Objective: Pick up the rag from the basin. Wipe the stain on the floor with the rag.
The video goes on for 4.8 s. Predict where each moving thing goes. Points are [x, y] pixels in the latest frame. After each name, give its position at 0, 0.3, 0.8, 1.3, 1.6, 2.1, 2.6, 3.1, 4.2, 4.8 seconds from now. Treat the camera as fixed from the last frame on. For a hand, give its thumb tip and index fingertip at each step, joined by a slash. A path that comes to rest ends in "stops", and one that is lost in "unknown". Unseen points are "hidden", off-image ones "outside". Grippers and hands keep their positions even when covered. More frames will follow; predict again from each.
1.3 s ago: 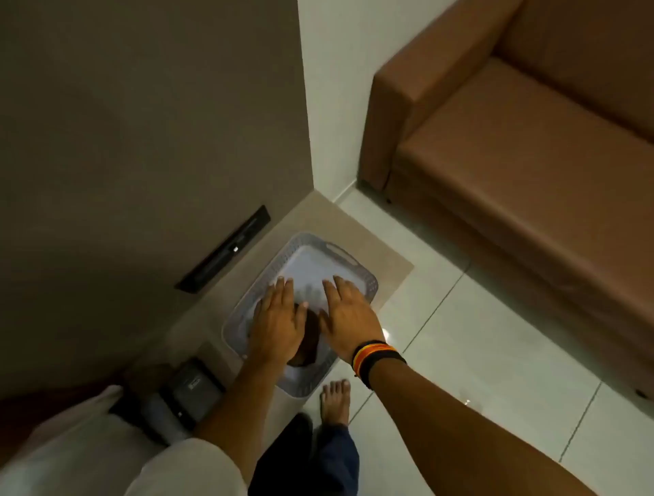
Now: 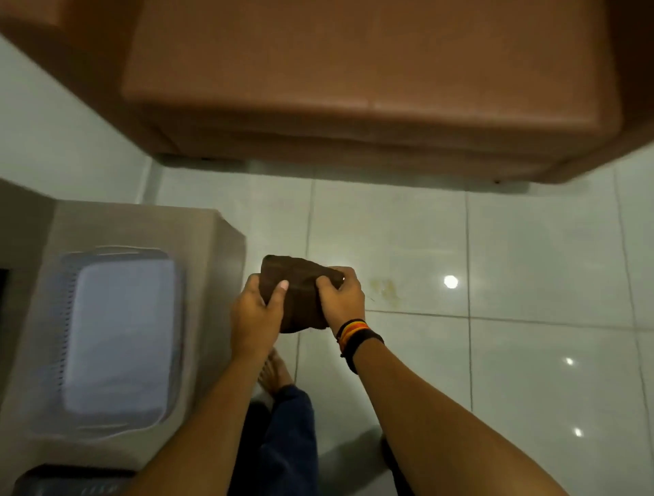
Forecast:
dark brown rag: [300, 292] [397, 345] [404, 338] [402, 341] [406, 301] [396, 286] [401, 273] [398, 262] [395, 280] [427, 319]
left hand: [284, 278]/[274, 276] [389, 337]/[380, 334] [357, 338]/[346, 299] [351, 325]/[340, 271] [351, 323]/[339, 272] [350, 324]/[339, 273] stops
right hand: [321, 279]/[327, 272] [410, 335]/[426, 321] [401, 338]/[420, 338] [385, 335]/[394, 320] [394, 288]/[410, 281] [383, 275]/[396, 266] [389, 263]/[403, 254] [386, 252]/[399, 242] [381, 267]/[398, 260] [418, 304]/[439, 307]

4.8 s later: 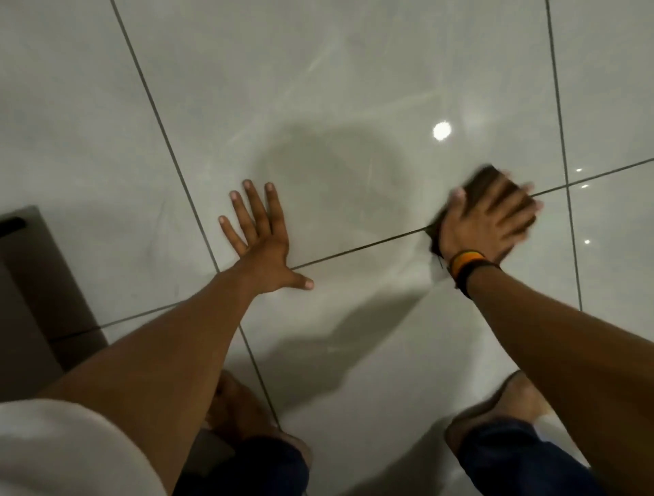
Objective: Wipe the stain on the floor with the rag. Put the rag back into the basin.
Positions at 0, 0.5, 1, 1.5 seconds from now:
dark brown rag: [478, 216] [374, 277] outside hidden
left hand: [320, 291]/[266, 191] [291, 272]/[261, 191] [305, 450]/[300, 399] unknown
right hand: [457, 194]/[501, 183] [359, 302]/[337, 252] outside/[305, 430] unknown

